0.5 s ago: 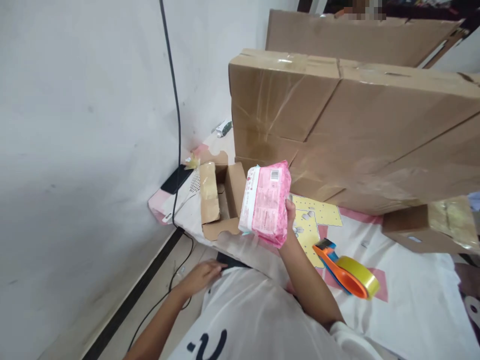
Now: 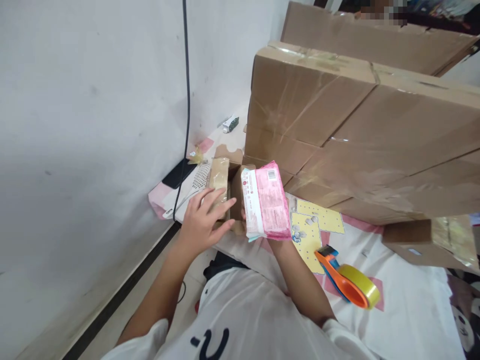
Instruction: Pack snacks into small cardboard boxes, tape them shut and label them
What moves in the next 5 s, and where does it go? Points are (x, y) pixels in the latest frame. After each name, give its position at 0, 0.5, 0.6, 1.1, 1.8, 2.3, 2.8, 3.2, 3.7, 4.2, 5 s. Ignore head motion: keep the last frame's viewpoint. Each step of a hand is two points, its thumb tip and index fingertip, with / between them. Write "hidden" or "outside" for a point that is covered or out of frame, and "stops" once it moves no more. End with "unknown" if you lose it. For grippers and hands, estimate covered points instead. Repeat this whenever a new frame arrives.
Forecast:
small cardboard box with glossy taped flaps: (227, 192) (226, 189) (225, 189) (238, 194) (237, 197) (230, 221) (238, 233) (242, 229) (245, 224) (247, 221) (245, 216)
pink soft packet: (267, 202) (260, 196) (258, 192) (233, 187) (235, 230) (235, 230) (235, 230) (235, 230) hidden hidden hidden
left hand: (229, 221)/(232, 209) (223, 210)/(218, 190) (218, 207)/(212, 186) (223, 214)/(211, 198) (218, 214)/(210, 197) (201, 207)/(205, 202) (200, 221)/(201, 208) (209, 221)/(203, 203) (214, 219)/(210, 215) (251, 237)/(250, 220) (250, 233)/(249, 214)

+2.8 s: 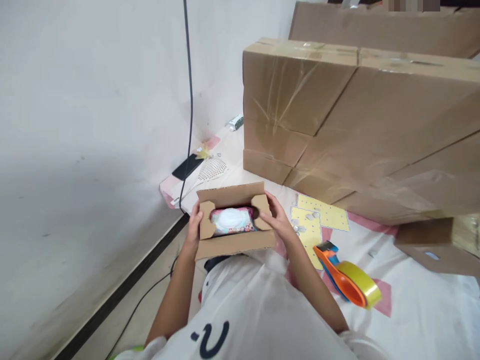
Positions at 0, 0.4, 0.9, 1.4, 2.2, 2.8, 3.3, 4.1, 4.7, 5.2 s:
small cardboard box with glossy taped flaps: (234, 220) (238, 216) (240, 212) (242, 208) (242, 205) (238, 212) (238, 215) (237, 216) (235, 219) (235, 221)
small blue and white sticker: hidden hidden hidden hidden (296, 227) (280, 223) (265, 224) hidden hidden hidden
left hand: (199, 206)/(203, 196) (206, 205)/(203, 190) (212, 204)/(209, 201) (245, 223)/(245, 207) (245, 220)/(245, 202) (240, 220)/(241, 205) (241, 219)/(242, 204) (240, 219)/(241, 206) (242, 224)/(243, 209) (238, 224)/(244, 209)
right hand: (263, 209)/(263, 191) (265, 212)/(266, 191) (281, 206)/(270, 203) (288, 219)/(280, 213) (298, 230)/(294, 225) (278, 227)/(282, 220) (266, 228)/(263, 220) (316, 269)/(326, 266) (299, 251)/(312, 236) (245, 231)/(262, 212)

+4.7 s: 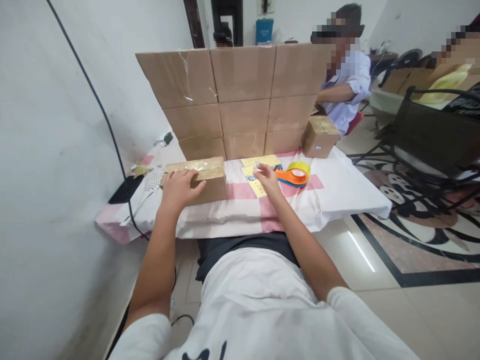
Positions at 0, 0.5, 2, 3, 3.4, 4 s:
orange and blue tape dispenser with yellow roll: (293, 175) (293, 175) (277, 174) (273, 188) (273, 187) (288, 175)
left hand: (204, 182)/(200, 174) (201, 184)/(201, 173) (273, 186)/(276, 191) (279, 205)/(278, 210) (272, 209)/(275, 213) (253, 197)/(252, 179)
right hand: (253, 173)/(257, 164) (211, 190)/(216, 169) (277, 162)/(276, 164) (276, 171)/(270, 176) (278, 165)/(273, 173) (290, 171)/(292, 179)

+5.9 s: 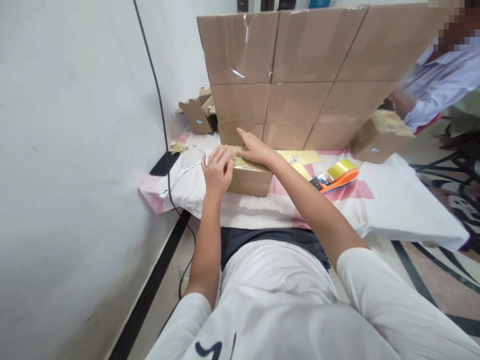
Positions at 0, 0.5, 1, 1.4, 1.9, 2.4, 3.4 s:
small cardboard box with glossy taped flaps: (244, 171) (242, 171) (242, 172) (264, 173) (433, 183) (393, 154) hidden
left hand: (230, 162)/(234, 154) (234, 167)/(241, 164) (232, 164)/(238, 160) (233, 174)/(237, 158) (236, 170)/(238, 165) (241, 170)/(243, 169) (245, 172)/(247, 173)
right hand: (236, 155)/(235, 130) (255, 140)/(254, 138) (256, 194)/(275, 154) (278, 190)/(315, 150) (411, 200)/outside (364, 179)/(434, 168) unknown

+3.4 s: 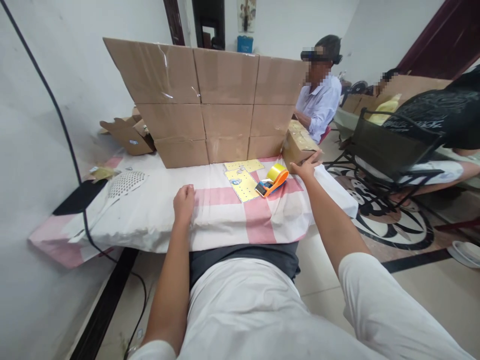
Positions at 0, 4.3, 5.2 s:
small cardboard box with notched flaps: (131, 134) hidden (196, 185)
green and white carton: hidden (132, 132) (167, 151)
left hand: (191, 187)/(195, 187) (135, 132)/(131, 137) unknown

